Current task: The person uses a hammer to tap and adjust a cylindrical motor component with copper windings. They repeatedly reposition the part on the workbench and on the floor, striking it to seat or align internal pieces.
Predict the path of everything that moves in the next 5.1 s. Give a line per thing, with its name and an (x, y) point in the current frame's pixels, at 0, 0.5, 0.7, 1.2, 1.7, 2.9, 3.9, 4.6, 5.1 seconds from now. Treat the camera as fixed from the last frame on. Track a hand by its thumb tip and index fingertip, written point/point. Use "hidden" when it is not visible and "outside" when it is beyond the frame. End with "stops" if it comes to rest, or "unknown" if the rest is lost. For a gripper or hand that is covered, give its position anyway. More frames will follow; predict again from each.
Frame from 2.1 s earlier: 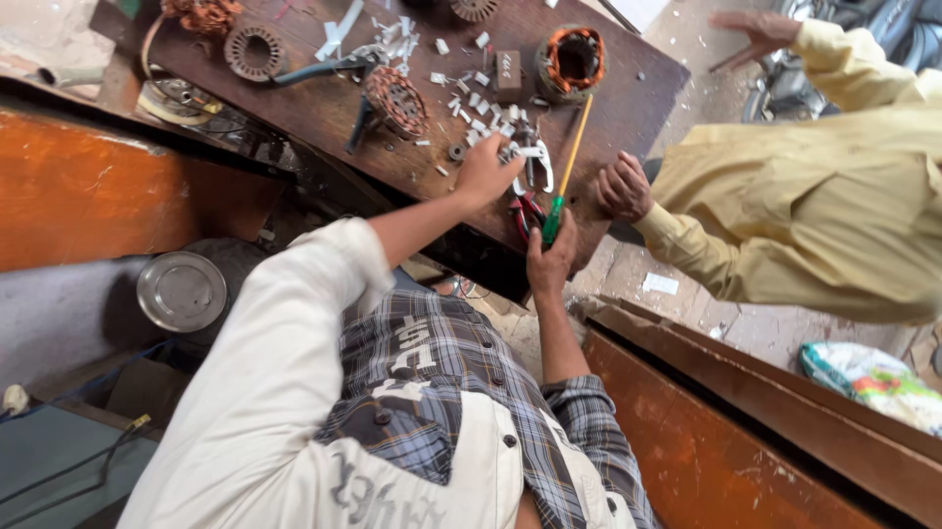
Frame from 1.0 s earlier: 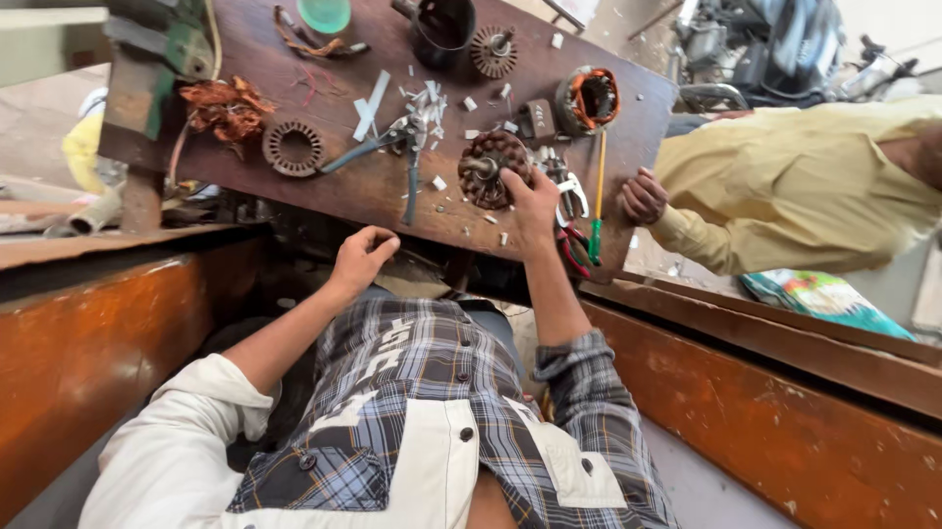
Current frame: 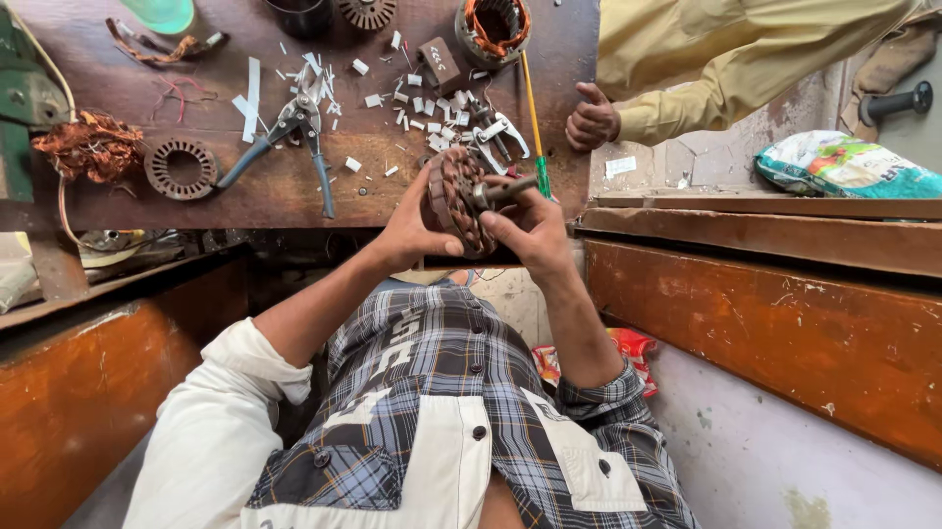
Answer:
copper-wound fan stator with shaft: (461, 201) (457, 214) (446, 223) (444, 214) (404, 189) (394, 136) stops
left hand: (458, 248)/(461, 148) (458, 277)/(452, 153) (418, 265)/(463, 166) (415, 231)/(455, 193) (371, 223)/(366, 208) (370, 334)/(369, 342) outside (508, 519)/(510, 517) (426, 454)/(407, 451)
right hand: (490, 221)/(491, 186) (475, 237)/(472, 195) (469, 249)/(473, 203) (445, 285)/(473, 237) (429, 193)/(432, 168) (466, 256)/(460, 242) (504, 407)/(494, 394) (497, 376)/(490, 361) (505, 382)/(503, 373)

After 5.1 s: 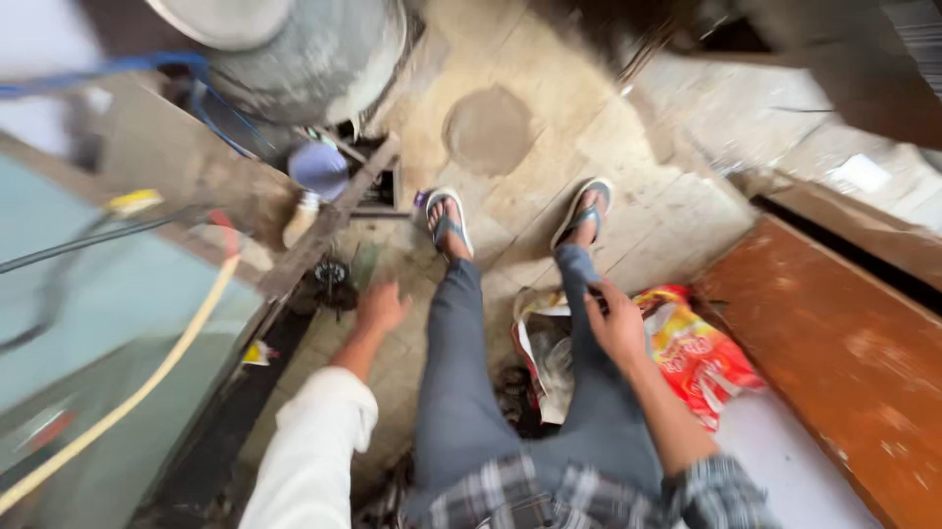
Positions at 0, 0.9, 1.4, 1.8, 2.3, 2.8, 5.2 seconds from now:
small metal punch: hidden hidden hidden (445, 209) (400, 189) outside (641, 109)
left hand: (415, 291)/(396, 271) (373, 204)/(367, 195) (395, 202)/(389, 207) (474, 205)/(464, 208) (399, 148)/(408, 159) outside unknown
right hand: (589, 293)/(594, 281) (525, 306)/(530, 296) (503, 295)/(512, 280) (658, 266)/(659, 248) unknown

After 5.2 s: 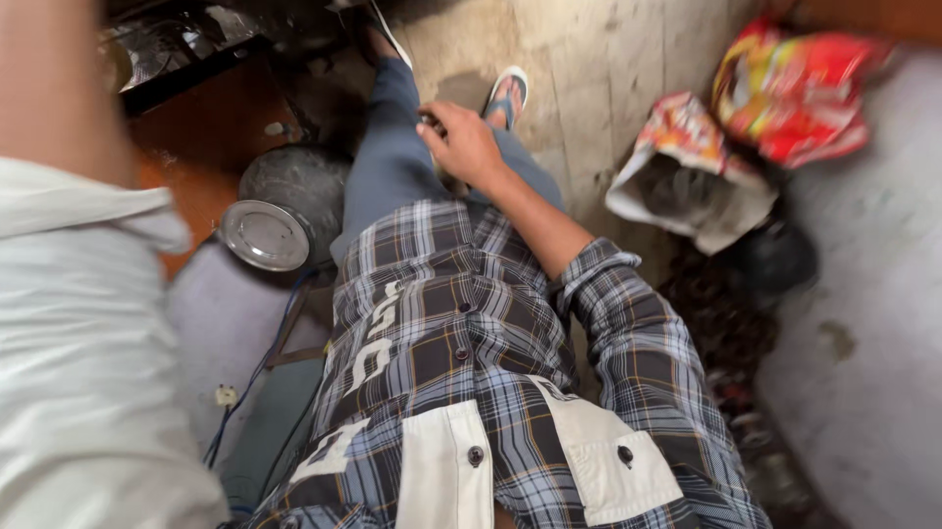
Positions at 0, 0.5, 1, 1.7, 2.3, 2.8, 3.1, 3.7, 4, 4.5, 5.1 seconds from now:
hammer with dark handle: hidden hidden hidden hidden hidden hidden hidden (358, 17) outside outside outside
small metal punch: (431, 121) (415, 137) (302, 91) (411, 103) (442, 110) (425, 106) (435, 104) (131, 78) (83, 34) outside outside
right hand: (421, 131)/(421, 115) (402, 140)/(402, 125) (290, 101)/(291, 81) outside outside outside outside (351, 72)/(359, 30) outside outside outside

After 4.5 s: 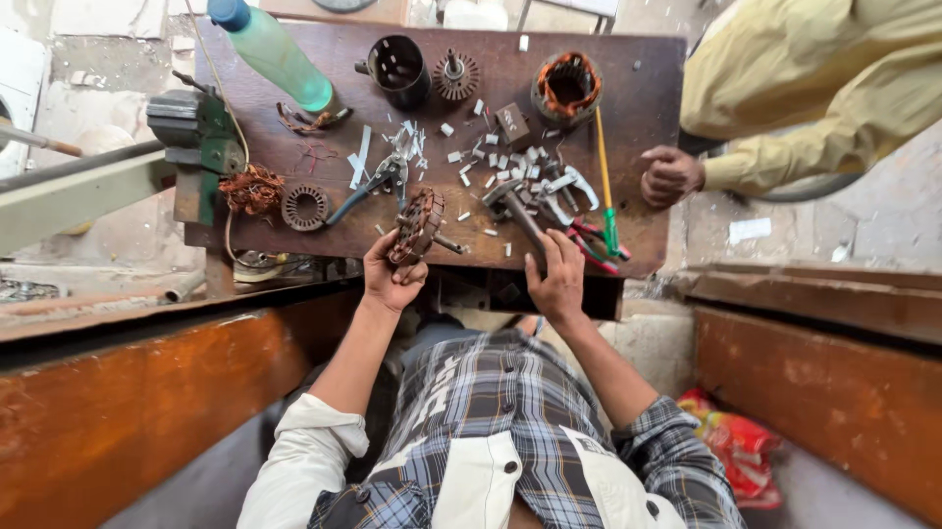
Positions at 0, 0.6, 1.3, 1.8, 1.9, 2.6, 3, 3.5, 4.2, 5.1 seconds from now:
copper-wound fan stator with shaft: (417, 231) (418, 229) (436, 216) (446, 208) (446, 209) (450, 212) (459, 209) (443, 201) stops
hammer with dark handle: (524, 223) (531, 226) (531, 226) (531, 226) (531, 226) (531, 226) (531, 226) (522, 197) (523, 208) (493, 219)
small metal punch: (384, 235) (388, 206) (393, 174) (439, 189) (440, 188) (446, 208) hidden hidden hidden hidden
left hand: (392, 228)/(401, 233) (396, 223)/(420, 208) (407, 186)/(409, 175) (444, 196)/(449, 181) (444, 196)/(451, 182) (452, 210)/(453, 199) (453, 199)/(459, 189) (450, 196)/(459, 191) (450, 197)/(459, 193) (451, 208)/(461, 196)
right hand: (529, 253)/(541, 230) (453, 247)/(460, 219) (453, 235)/(467, 209) (454, 233)/(468, 213) (454, 233)/(467, 213) (454, 232)/(469, 212) (462, 224)/(474, 206) (518, 224)/(526, 212) (491, 239)/(502, 194) (506, 263)/(512, 221)

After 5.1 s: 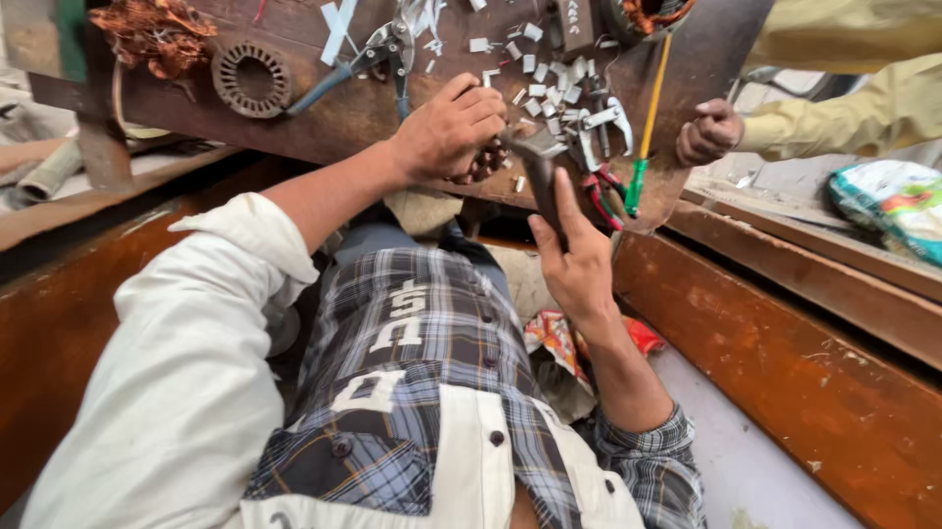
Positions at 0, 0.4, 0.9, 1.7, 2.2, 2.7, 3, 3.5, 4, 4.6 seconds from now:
copper-wound fan stator with shaft: (477, 150) (479, 149) (477, 149) (480, 154) (482, 151) (456, 146) (462, 144) (462, 142) (471, 148) (471, 152)
hammer with dark handle: (545, 184) (583, 180) (691, 303) (536, 133) (530, 120) (512, 108) (519, 111) (519, 111) (545, 128) (764, 386)
small metal punch: hidden hidden hidden (474, 157) (503, 143) (479, 129) (481, 137) (477, 146) hidden hidden
right hand: (552, 244)/(581, 204) (564, 229)/(603, 190) (577, 226)/(596, 196) (496, 155)/(548, 119) (496, 147)/(543, 108) (480, 144)/(525, 98) (484, 140)/(531, 98) (483, 142)/(530, 99) (526, 166)/(567, 125) (598, 275)/(620, 261)

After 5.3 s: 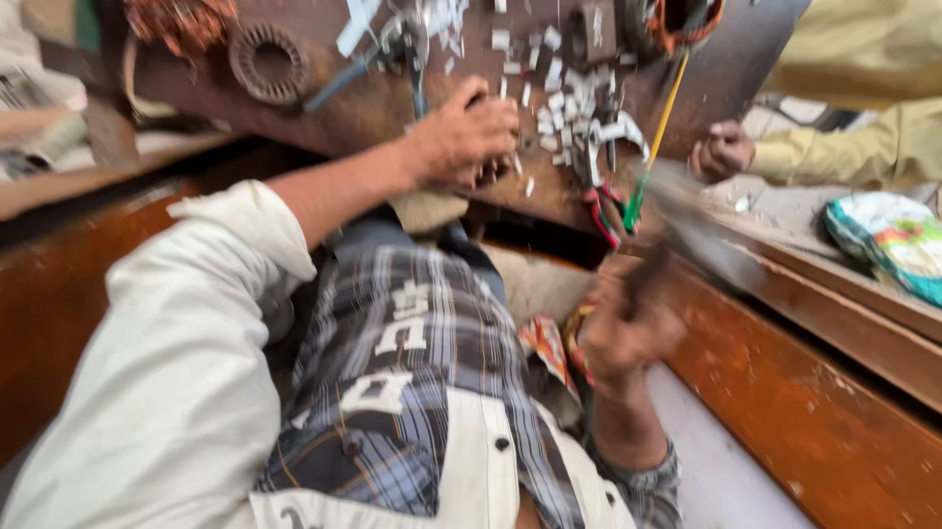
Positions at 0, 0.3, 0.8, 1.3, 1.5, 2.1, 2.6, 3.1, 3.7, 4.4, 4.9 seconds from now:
copper-wound fan stator with shaft: (486, 150) (487, 158) (487, 152) (489, 160) (493, 148) (457, 123) (513, 133) (526, 133) (515, 145) (496, 155) (471, 139)
hammer with dark handle: (665, 257) (578, 220) (714, 376) (569, 195) (541, 169) (588, 211) (578, 203) (563, 189) (609, 172) (560, 174) (528, 150)
small metal punch: (514, 159) (512, 171) (510, 165) (515, 169) (509, 159) (487, 124) (464, 87) (469, 93) (432, 95) (505, 154) (491, 150)
left hand: (488, 154)/(509, 143) (492, 169)/(508, 155) (495, 158)/(509, 149) (496, 160)/(512, 144) (502, 132)/(501, 119) (428, 72)/(474, 85) (464, 77)/(492, 89) (463, 78)/(499, 87) (444, 92)/(461, 90) (510, 170)/(522, 159) (477, 153)/(496, 149)
right hand: (602, 265)/(593, 253) (554, 265)/(575, 246) (597, 304)/(624, 285) (530, 223)/(575, 194) (502, 168)/(534, 155) (526, 218)/(567, 210) (502, 216)/(558, 201) (483, 205)/(556, 182) (552, 173)/(586, 164) (533, 174)/(535, 166) (503, 155)/(511, 138)

